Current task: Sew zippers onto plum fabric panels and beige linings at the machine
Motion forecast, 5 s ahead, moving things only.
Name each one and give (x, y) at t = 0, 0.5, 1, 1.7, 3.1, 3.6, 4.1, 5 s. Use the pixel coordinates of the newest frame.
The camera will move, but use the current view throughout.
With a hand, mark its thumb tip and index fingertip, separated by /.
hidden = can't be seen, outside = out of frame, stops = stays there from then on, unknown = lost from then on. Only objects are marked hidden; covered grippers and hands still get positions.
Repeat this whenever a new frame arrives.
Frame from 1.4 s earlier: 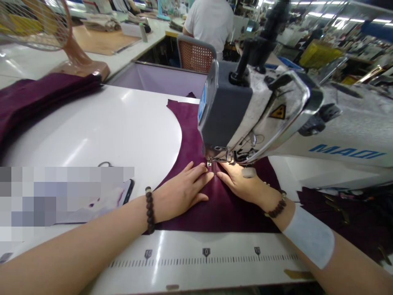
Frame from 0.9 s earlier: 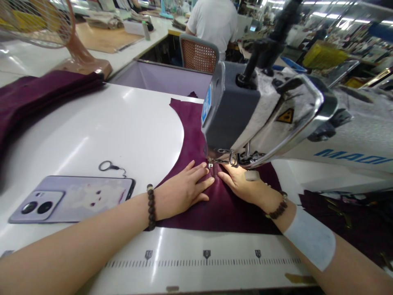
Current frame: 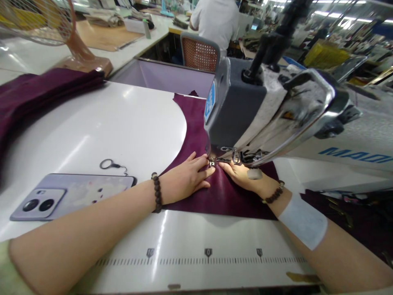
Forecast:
plum fabric panel with zipper: (216, 179) (217, 178) (222, 188) (215, 209) (211, 208) (211, 206) (209, 207) (196, 183)
left hand: (211, 184)/(215, 171) (210, 183)/(216, 171) (199, 165)/(203, 161) (216, 207)/(212, 169) (213, 205)/(210, 166) (214, 201)/(211, 164) (215, 200)/(211, 163) (183, 201)/(172, 159)
right hand: (229, 167)/(221, 167) (227, 167)/(221, 166) (217, 219)/(215, 197) (218, 183)/(217, 165) (215, 183)/(216, 164) (215, 179)/(215, 164) (216, 178)/(215, 164) (240, 202)/(243, 181)

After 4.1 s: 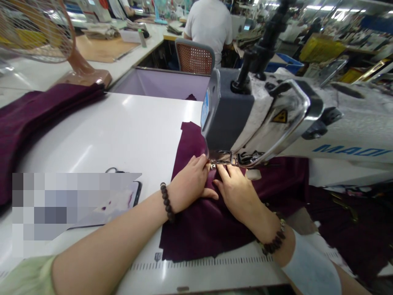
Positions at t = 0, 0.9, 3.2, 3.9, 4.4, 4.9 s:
plum fabric panel with zipper: (213, 208) (198, 186) hidden hidden hidden hidden
beige lining piece: hidden hidden outside (271, 254) (251, 234) (246, 219)
left hand: (218, 202)/(212, 164) (187, 204)/(174, 164) unknown
right hand: (217, 180)/(216, 166) (243, 202)/(244, 181) outside (282, 213)/(262, 203) outside/(253, 269) (259, 244)/(266, 255)

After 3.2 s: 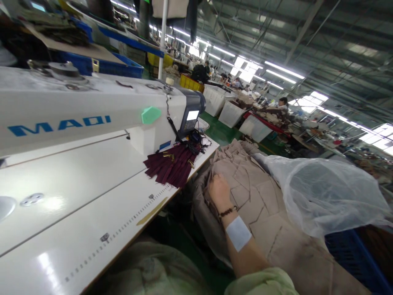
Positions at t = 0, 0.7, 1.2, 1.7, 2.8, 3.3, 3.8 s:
beige lining piece: (232, 176) (59, 259) (54, 257) (52, 246) (79, 236) (67, 261) (59, 249)
right hand: (215, 180)/(213, 180) (48, 213)/(34, 219) outside/(70, 286) (89, 249)/(103, 249) (83, 262)/(42, 271) (11, 290)/outside outside

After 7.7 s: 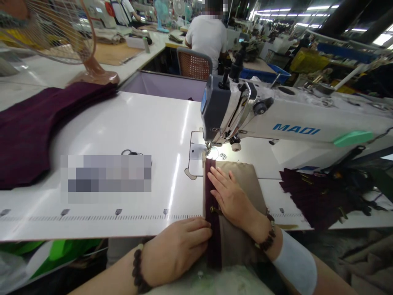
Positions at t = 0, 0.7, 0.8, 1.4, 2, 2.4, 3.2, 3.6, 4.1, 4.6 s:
beige lining piece: (238, 205) (238, 207) (240, 206) (238, 196) (238, 197) (239, 201) (238, 200) stops
plum zipper: (212, 210) (213, 209) (216, 206) (216, 193) stops
left hand: (210, 243)/(210, 254) (207, 180)/(210, 170) (209, 180)/(211, 168) (209, 173)/(211, 158) (207, 202)/(212, 189) (221, 234)/(223, 231) (221, 237)/(217, 239) stops
right hand: (214, 189)/(207, 175) (215, 190)/(207, 175) (215, 188)/(208, 173) (216, 177)/(209, 163) stops

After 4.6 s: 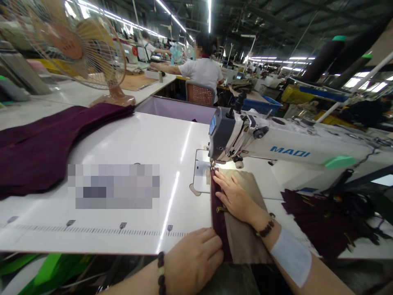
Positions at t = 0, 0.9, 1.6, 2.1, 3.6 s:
beige lining piece: (241, 221) (237, 184) (241, 200) (244, 214) (242, 225)
plum zipper: (219, 210) (215, 196) (217, 206) (218, 214) (220, 214)
plum fabric panel with slot: (49, 139) (1, 142) (30, 142) hidden (156, 180)
left hand: (224, 260)/(221, 264) (91, 154)/(87, 145) (35, 109)/(28, 110) unknown

